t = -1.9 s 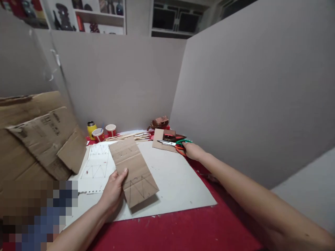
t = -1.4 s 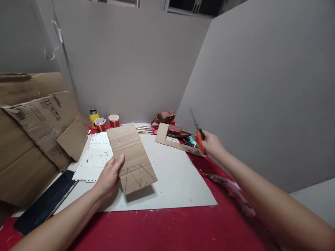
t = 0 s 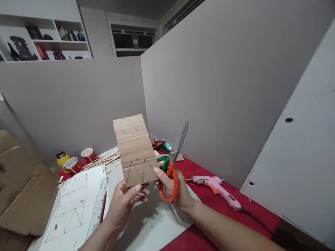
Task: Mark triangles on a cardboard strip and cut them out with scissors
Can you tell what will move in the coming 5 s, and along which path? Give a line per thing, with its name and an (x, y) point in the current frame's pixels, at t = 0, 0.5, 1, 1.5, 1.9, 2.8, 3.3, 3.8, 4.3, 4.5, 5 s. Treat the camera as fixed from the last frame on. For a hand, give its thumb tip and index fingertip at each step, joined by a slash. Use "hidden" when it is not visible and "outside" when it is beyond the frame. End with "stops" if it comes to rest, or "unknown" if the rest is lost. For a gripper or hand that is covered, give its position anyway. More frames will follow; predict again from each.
cardboard strip marked with triangles: (136, 150) (128, 158) (128, 161) (122, 150) (91, 147) (93, 147) (98, 149) (99, 149) (100, 149) stops
scissors with orange and green handles: (172, 162) (165, 170) (167, 167) (167, 162) (145, 182) (129, 205) (130, 204) (129, 204) (133, 203) (133, 203) (135, 202)
left hand: (142, 183)/(143, 178) (141, 183)/(141, 171) (128, 180)/(123, 191) (127, 178)/(125, 183) (107, 166)/(107, 171) (113, 171)/(113, 172) (114, 171)/(113, 172) (116, 172)/(114, 171) stops
right hand: (152, 166)/(156, 171) (147, 178)/(151, 179) (151, 175)/(156, 180) (155, 167)/(156, 172) (145, 191)/(144, 189) (136, 217)/(138, 217) (137, 217)/(138, 217) (137, 216)/(135, 215) (141, 216)/(138, 215) (141, 215)/(139, 215) (143, 213)/(142, 215)

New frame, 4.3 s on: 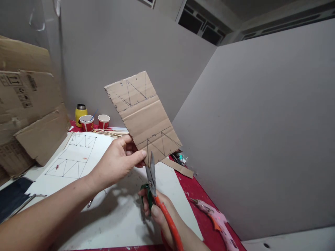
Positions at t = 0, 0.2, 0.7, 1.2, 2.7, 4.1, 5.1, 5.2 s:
cardboard strip marked with triangles: (143, 118) (144, 118) (144, 119) (143, 119) (139, 118) (145, 126) stops
left hand: (151, 152)/(146, 150) (151, 152)/(146, 150) (151, 152)/(146, 148) (151, 154)/(147, 147) (148, 145)/(143, 151) (153, 151)/(148, 156) (148, 146)/(146, 157) (147, 144)/(145, 154)
right hand: (153, 208)/(139, 200) (153, 206)/(140, 200) (154, 205)/(142, 202) (154, 204)/(143, 206) (153, 206)/(151, 219) (151, 202)/(145, 210) (153, 200)/(148, 215) (153, 200)/(148, 214)

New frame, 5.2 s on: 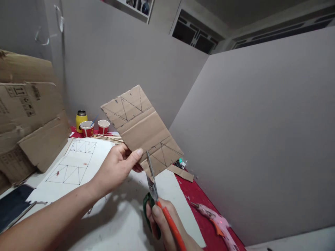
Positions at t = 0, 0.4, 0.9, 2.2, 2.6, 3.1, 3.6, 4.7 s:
cardboard strip marked with triangles: (142, 131) (144, 134) (145, 135) (145, 136) (121, 110) (124, 112) (134, 121) (135, 125)
left hand: (146, 149)/(144, 159) (148, 154)/(146, 165) (149, 154)/(144, 165) (153, 158)/(150, 172) (132, 135)/(128, 142) (130, 133)/(117, 138) (134, 143)/(133, 143) (145, 161)/(144, 159)
right hand: (153, 204)/(148, 219) (155, 202)/(148, 217) (153, 203)/(151, 222) (154, 206)/(150, 221) (152, 216)/(139, 210) (157, 210)/(144, 204) (154, 211)/(144, 209) (159, 211)/(142, 210)

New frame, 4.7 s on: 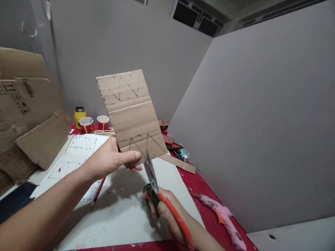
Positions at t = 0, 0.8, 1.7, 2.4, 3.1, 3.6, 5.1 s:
cardboard strip marked with triangles: (132, 119) (135, 120) (137, 120) (137, 120) (145, 124) (145, 124) (147, 128)
left hand: (144, 155)/(143, 153) (145, 161)/(143, 159) (147, 162)/(144, 159) (142, 157)/(139, 158) (146, 164)/(146, 165) (146, 165)/(146, 167) (143, 155)/(136, 161)
right hand: (160, 204)/(144, 203) (161, 202)/(147, 204) (157, 200)/(159, 211) (158, 199)/(160, 209) (157, 201)/(155, 209) (155, 201)/(159, 211) (157, 202)/(162, 215)

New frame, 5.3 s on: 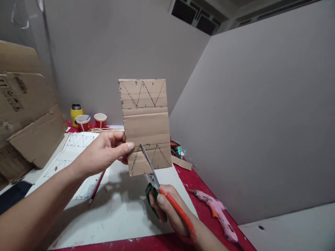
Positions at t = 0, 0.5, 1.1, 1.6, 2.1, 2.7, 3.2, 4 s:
cardboard strip marked with triangles: (146, 127) (149, 131) (150, 130) (151, 130) (152, 131) (153, 131) (150, 130) (149, 133)
left hand: (140, 150)/(135, 151) (143, 152)/(140, 156) (144, 151)/(141, 155) (145, 151)/(143, 155) (140, 151)/(140, 156) (141, 150)/(141, 156) (145, 153)/(142, 156) (144, 148)/(141, 148)
right hand: (157, 197)/(156, 209) (161, 195)/(154, 208) (160, 197)/(155, 208) (160, 196)/(156, 210) (160, 200)/(150, 210) (158, 200)/(156, 215) (159, 199)/(154, 214) (157, 194)/(147, 206)

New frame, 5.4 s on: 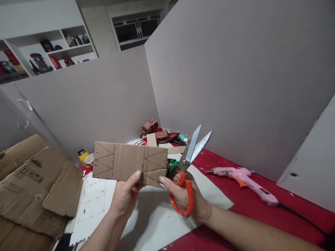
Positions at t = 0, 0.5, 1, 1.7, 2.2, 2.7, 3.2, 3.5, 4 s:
cardboard strip marked with triangles: (130, 163) (131, 163) (129, 163) (97, 152) (98, 149) (99, 149) (101, 152) (101, 153) (103, 149)
scissors with orange and green handles: (183, 171) (184, 170) (184, 168) (152, 191) (151, 195) (149, 197) (152, 197) (153, 196) (155, 197)
left hand: (143, 170)/(147, 172) (142, 172)/(141, 171) (138, 172)/(137, 171) (110, 163)/(109, 170) (109, 164)/(108, 172) (111, 165)/(110, 161) (113, 164)/(112, 166) (111, 164)/(111, 162) (115, 166)/(116, 161)

